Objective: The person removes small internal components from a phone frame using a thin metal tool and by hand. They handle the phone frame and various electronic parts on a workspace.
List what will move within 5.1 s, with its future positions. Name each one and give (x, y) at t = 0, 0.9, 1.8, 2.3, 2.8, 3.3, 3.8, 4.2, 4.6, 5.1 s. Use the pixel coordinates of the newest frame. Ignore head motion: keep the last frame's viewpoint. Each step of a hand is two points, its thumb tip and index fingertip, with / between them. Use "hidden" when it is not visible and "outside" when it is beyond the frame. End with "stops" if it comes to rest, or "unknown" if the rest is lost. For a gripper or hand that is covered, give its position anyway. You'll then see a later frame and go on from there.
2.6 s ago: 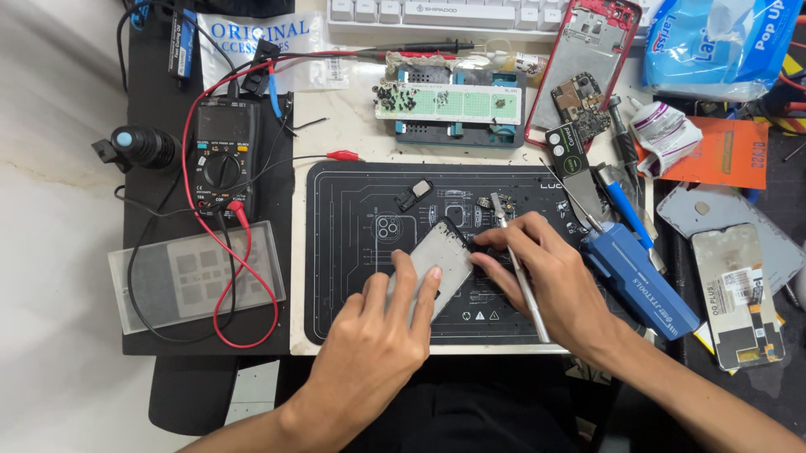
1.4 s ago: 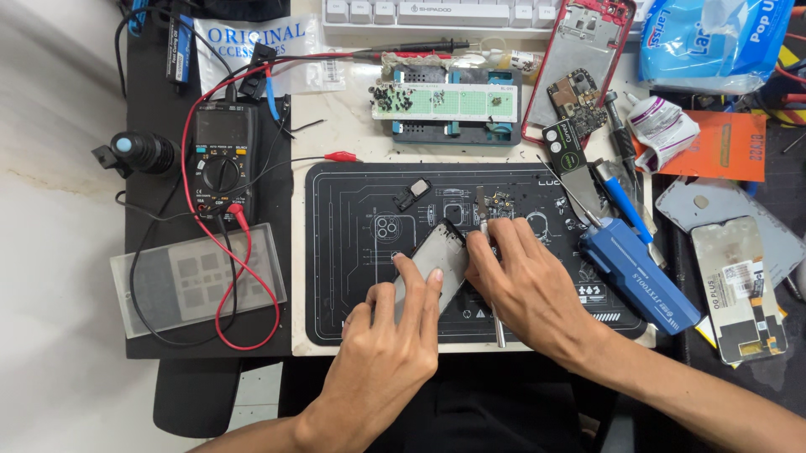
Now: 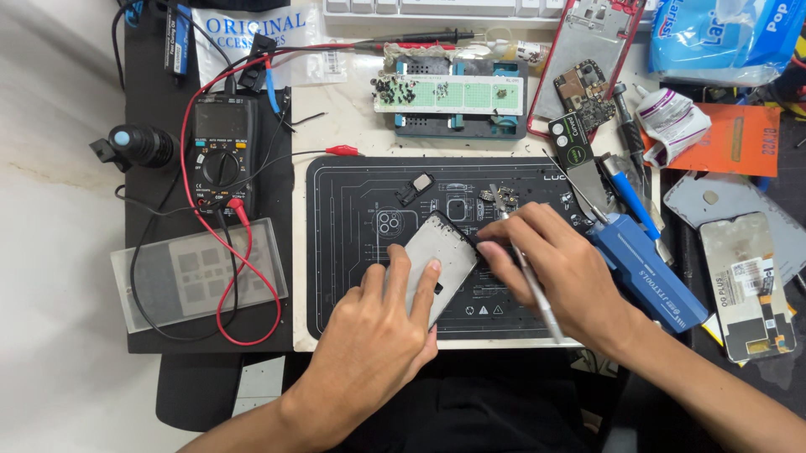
thin silver precision knife: (528, 271) (532, 306) (531, 309) (524, 305) (528, 303) (524, 302) (519, 291) (524, 294) (529, 302) (528, 303)
right hand: (492, 253)/(494, 238) (500, 296)/(502, 273) (499, 293)/(504, 278) (495, 289)/(496, 270) (496, 291)/(499, 274) (494, 287)/(503, 276) (494, 280)/(494, 260) (494, 280)/(501, 267) (493, 290)/(499, 273) (494, 293)/(500, 277)

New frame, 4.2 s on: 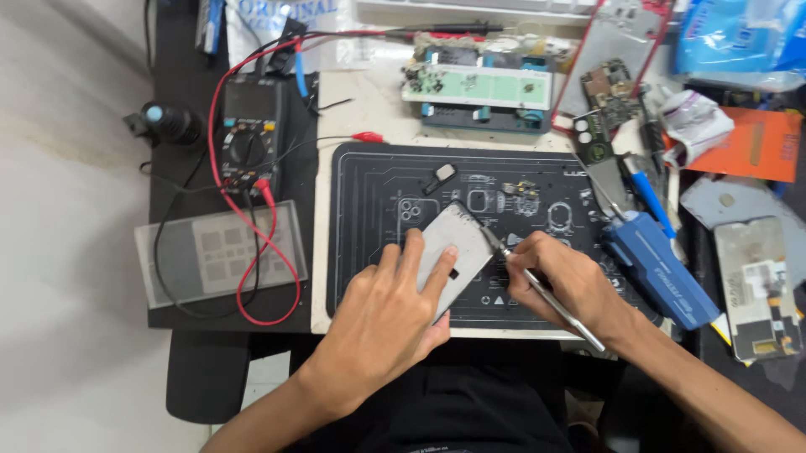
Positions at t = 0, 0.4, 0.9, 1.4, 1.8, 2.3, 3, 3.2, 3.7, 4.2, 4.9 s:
thin silver precision knife: (540, 289) (546, 297) (545, 299) (535, 293) (545, 296) (563, 302) (555, 299) (553, 298) (549, 301) stops

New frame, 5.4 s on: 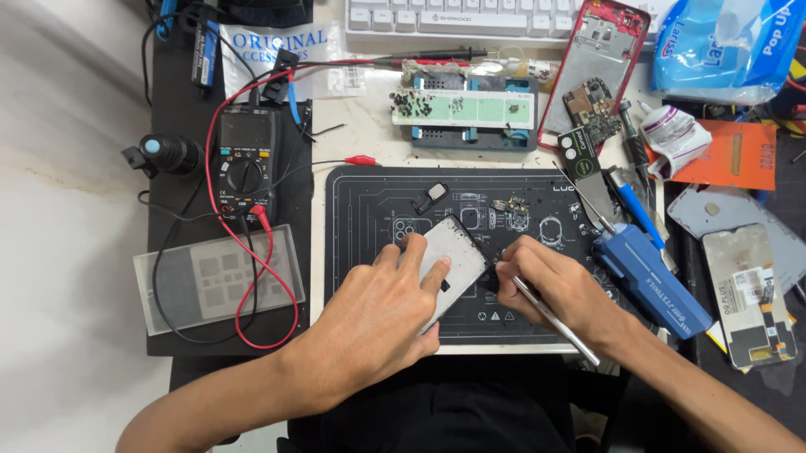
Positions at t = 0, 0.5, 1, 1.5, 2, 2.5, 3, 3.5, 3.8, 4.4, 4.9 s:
thin silver precision knife: (538, 307) (536, 309) (532, 309) (529, 308) (533, 307) (526, 302) (519, 295) (522, 298) (523, 300) (519, 294) (515, 289)
right hand: (498, 285)/(513, 272) (493, 288)/(504, 272) (491, 285)/(503, 273) (496, 294)/(506, 281) (499, 292)/(505, 274) (494, 293)/(499, 273) (491, 287)/(494, 267) stops

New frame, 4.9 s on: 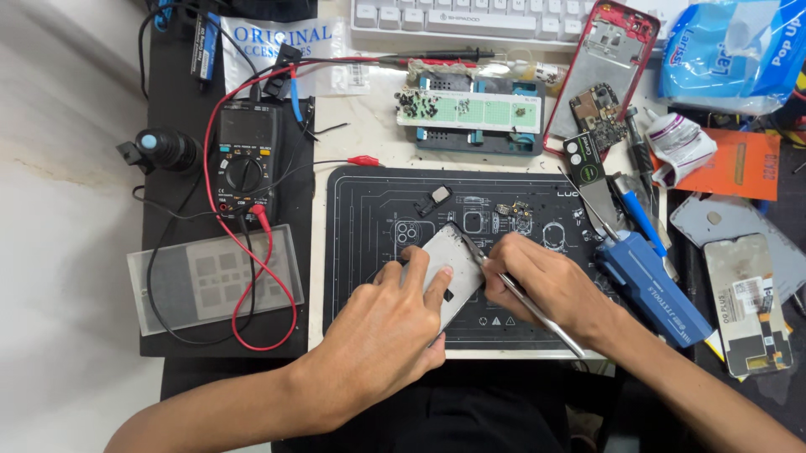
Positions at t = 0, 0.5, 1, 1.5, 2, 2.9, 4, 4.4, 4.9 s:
thin silver precision knife: (521, 296) (518, 294) (524, 299) (518, 292) (546, 273) (519, 259) (507, 251) (522, 241) (568, 215)
left hand: (431, 339)/(432, 266) (431, 339)/(434, 267) (428, 335)/(436, 267) (428, 340)/(433, 270) (428, 337)/(433, 268) (419, 324)/(443, 282) (421, 314)/(449, 274) stops
right hand: (490, 287)/(497, 273) (487, 283)/(495, 272) (489, 291)/(495, 276) (489, 286)/(497, 276) (502, 246)/(508, 231) (486, 252)/(493, 233) (484, 261)/(489, 241) (484, 245)/(497, 232) (515, 207)/(522, 215)

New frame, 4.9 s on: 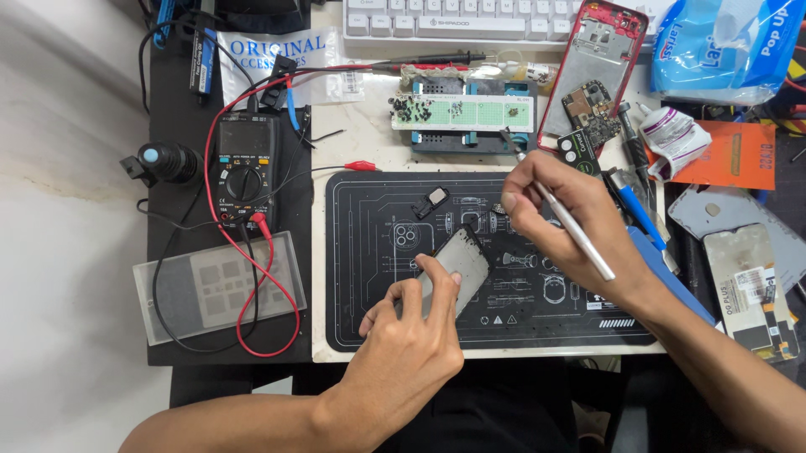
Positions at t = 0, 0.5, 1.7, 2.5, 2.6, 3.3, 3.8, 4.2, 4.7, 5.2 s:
thin silver precision knife: (559, 209) (590, 220) (496, 243) (544, 224) (561, 230) (564, 303) (540, 315) stops
left hand: (417, 312)/(449, 267) (414, 312)/(448, 268) (417, 307)/(446, 266) (420, 304)/(445, 261) (430, 313)/(445, 263) (439, 338)/(439, 265) (446, 335)/(434, 275) (444, 336)/(433, 278) stops
right hand: (506, 203)/(515, 211) (536, 212)/(543, 218) (492, 247)/(474, 216) (504, 220)/(511, 213) (513, 209)/(524, 208) (532, 279)/(534, 253) (505, 300)/(513, 286) (503, 294)/(513, 288) (499, 302)/(509, 288) (508, 304)/(506, 283)

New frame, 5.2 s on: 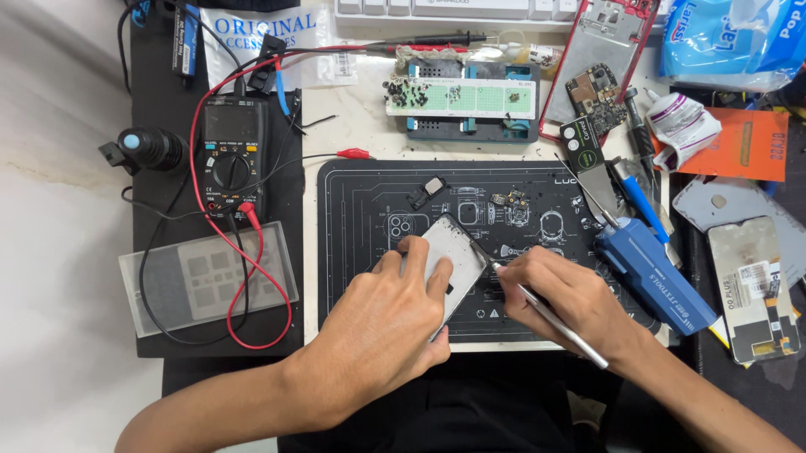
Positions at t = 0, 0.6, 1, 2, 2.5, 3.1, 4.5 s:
thin silver precision knife: (538, 306) (527, 296) (541, 298) (541, 308) (523, 294) (522, 291) (546, 305)
right hand: (504, 296)/(502, 275) (497, 294)/(501, 273) (508, 282)/(506, 261) (504, 292)/(510, 274) (499, 287)/(506, 273) (493, 280)/(499, 267) (505, 287)/(517, 273)

